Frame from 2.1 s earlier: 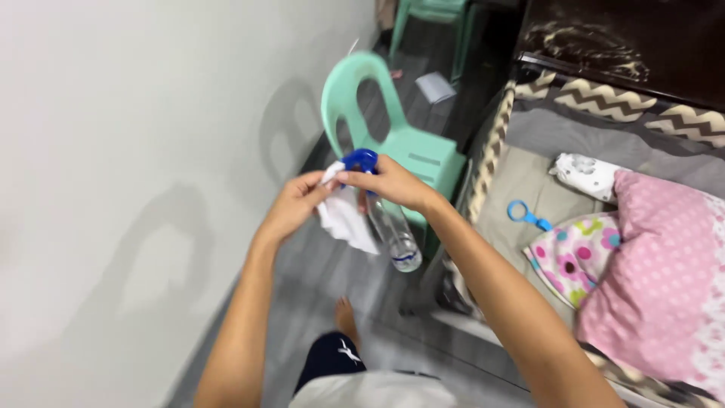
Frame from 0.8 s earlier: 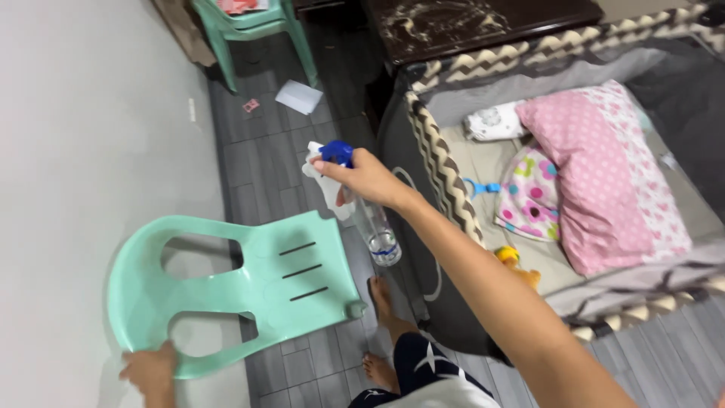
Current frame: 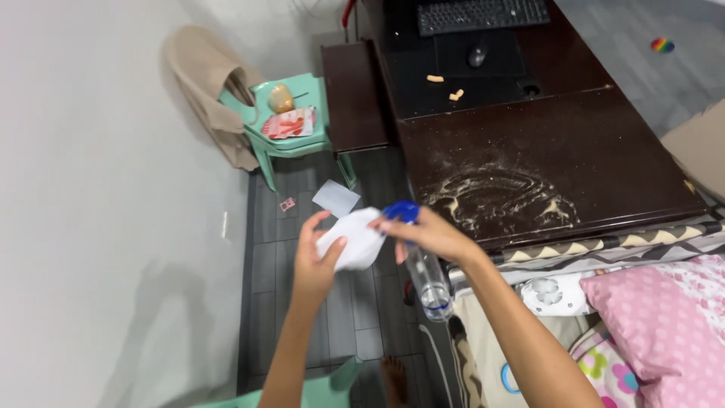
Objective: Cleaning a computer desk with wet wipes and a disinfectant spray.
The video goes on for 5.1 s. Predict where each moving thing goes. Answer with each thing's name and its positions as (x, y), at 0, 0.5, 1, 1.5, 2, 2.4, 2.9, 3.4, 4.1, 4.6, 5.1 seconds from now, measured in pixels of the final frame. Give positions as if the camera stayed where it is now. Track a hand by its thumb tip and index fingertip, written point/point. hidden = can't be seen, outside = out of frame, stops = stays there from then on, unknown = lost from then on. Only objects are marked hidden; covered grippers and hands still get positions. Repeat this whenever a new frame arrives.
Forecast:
clear spray bottle with blue trigger: (421, 263) (426, 224) (432, 152) (426, 91) (458, 109) (442, 112) (425, 115) (380, 111) (425, 118) (434, 119) (409, 113)
white wet wipe: (352, 239) (406, 182) (456, 92) (644, 171) (623, 186) (643, 187) (560, 195) (358, 222) (564, 174) (642, 155) (464, 159)
left hand: (346, 245)/(340, 229) (434, 237)/(417, 212) (437, 163)/(439, 143) (434, 103)/(433, 83) (469, 120)/(460, 98) (454, 127)/(444, 102) (436, 128)/(427, 104) (394, 121)/(380, 97) (436, 131)/(427, 108) (444, 130)/(434, 110) (420, 126)/(410, 106)
right hand: (380, 232)/(370, 236) (422, 171)/(409, 173) (464, 121)/(476, 97) (660, 161)/(676, 157) (633, 182)/(642, 164) (642, 184)/(647, 172) (556, 200)/(557, 177) (370, 226)/(359, 217) (581, 163)/(581, 158) (638, 158)/(636, 145) (466, 180)/(459, 155)

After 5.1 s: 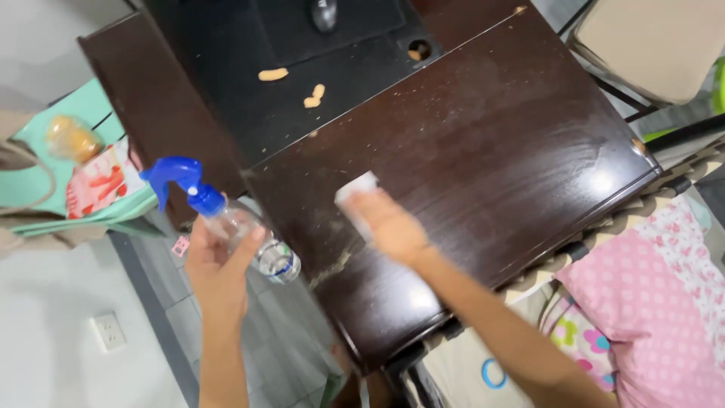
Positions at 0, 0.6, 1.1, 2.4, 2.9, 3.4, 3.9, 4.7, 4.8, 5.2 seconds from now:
clear spray bottle with blue trigger: (229, 222) (115, 320) (176, 308) (154, 317) (205, 290) (220, 266) (267, 201) (195, 249) (175, 271) (123, 302)
white wet wipe: (359, 201) (212, 361) (250, 313) (282, 303) (299, 243) (401, 164) (562, 75) (303, 316) (267, 349) (331, 79)
left hand: (259, 236)/(224, 205) (158, 329)/(112, 296) (204, 323)/(164, 281) (182, 328)/(142, 291) (229, 301)/(197, 263) (243, 275)/(213, 242) (293, 207)/(254, 179) (228, 251)/(185, 233) (207, 268)/(162, 251) (158, 294)/(112, 283)
right hand: (372, 230)/(349, 200) (211, 365)/(195, 355) (254, 315)/(237, 296) (289, 295)/(267, 283) (309, 237)/(299, 217) (414, 154)/(401, 142) (569, 58)/(572, 49) (248, 321)/(239, 313) (251, 323)/(237, 319) (323, 62)/(313, 59)

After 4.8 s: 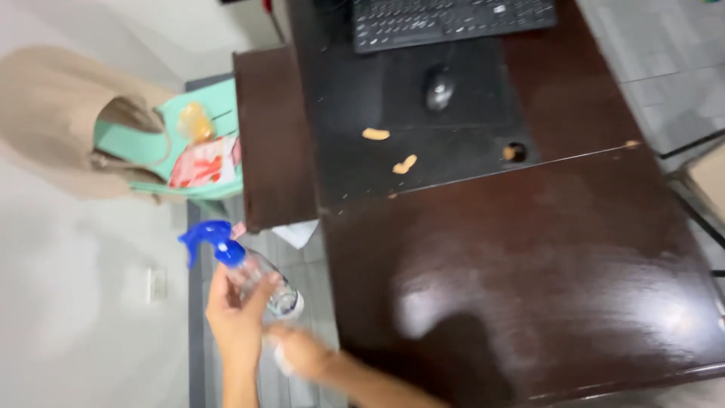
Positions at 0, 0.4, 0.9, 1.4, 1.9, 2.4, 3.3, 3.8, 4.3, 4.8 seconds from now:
clear spray bottle with blue trigger: (248, 270) (207, 278) (186, 278) (238, 279) (287, 289) (376, 347) (409, 383) (483, 329) (386, 312) (359, 309)
white wet wipe: (282, 358) (431, 144) (286, 210) (312, 190) (428, 289) (445, 296) (329, 358) (602, 263) (360, 257) (610, 180)
left hand: (273, 277)/(245, 249) (227, 282)/(197, 259) (201, 283)/(170, 260) (245, 283)/(217, 261) (293, 271)/(247, 246) (406, 322)/(393, 277) (460, 399)/(441, 374) (552, 326)/(524, 312) (437, 270)/(414, 249) (393, 260)/(374, 252)
right hand: (278, 328)/(267, 318) (430, 129)/(421, 122) (287, 196)/(277, 187) (319, 191)/(301, 179) (456, 270)/(431, 261) (458, 315)/(445, 290) (354, 389)/(357, 366) (592, 291)/(610, 266) (381, 276)/(376, 265) (572, 194)/(600, 177)

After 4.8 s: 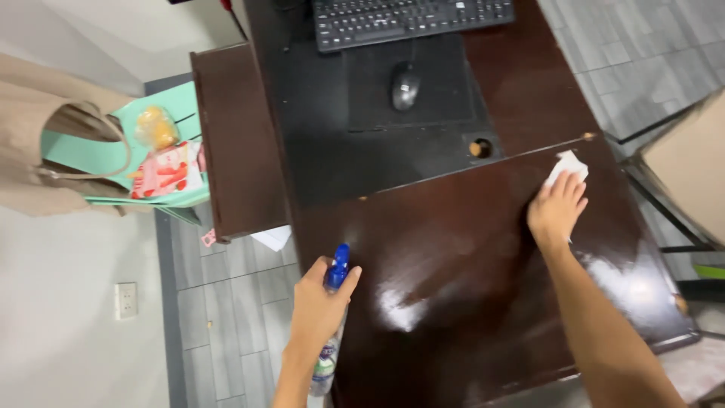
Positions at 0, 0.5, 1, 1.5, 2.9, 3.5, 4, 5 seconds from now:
clear spray bottle with blue trigger: (331, 321) (233, 277) (218, 249) (320, 177) (334, 186) stops
white wet wipe: (565, 176) (286, 147) (284, 95) (449, 167) (444, 164) (440, 163) (392, 157) (460, 77)
black computer mouse: (404, 87) (404, 87) (404, 87) (404, 87) (348, 4) (353, 80) stops
black mouse pad: (409, 83) (409, 83) (409, 83) (409, 83) (409, 83) (403, 94) outside outside
left hand: (358, 271)/(340, 264) (250, 234)/(240, 221) (228, 214)/(220, 198) (337, 154)/(325, 134) (348, 33)/(348, 0) (366, 105)/(336, 84) outside outside
right hand: (532, 191)/(556, 173) (282, 169)/(283, 146) (280, 115)/(279, 92) (431, 190)/(442, 168) (431, 187)/(436, 166) (427, 186)/(433, 165) (393, 183)/(391, 157) (425, 69)/(416, 49)

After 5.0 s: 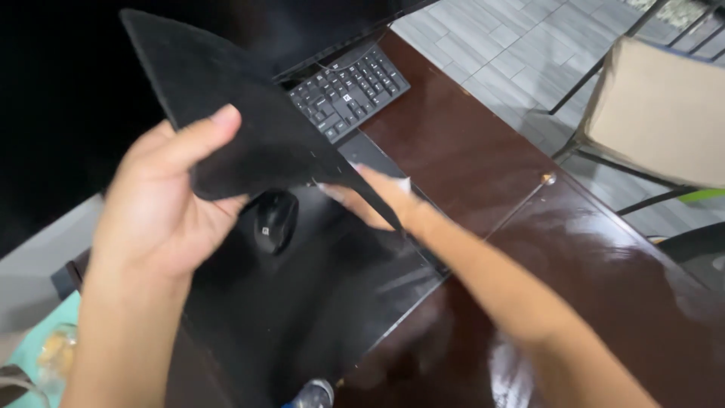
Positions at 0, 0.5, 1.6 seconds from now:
white wet wipe: (397, 187) (600, 200) outside
black mouse pad: (255, 125) (403, 128) (480, 289)
left hand: (219, 113)/(236, 96) (384, 153)/(393, 140) outside
right hand: (353, 194)/(332, 179) (588, 179)/(587, 188) outside

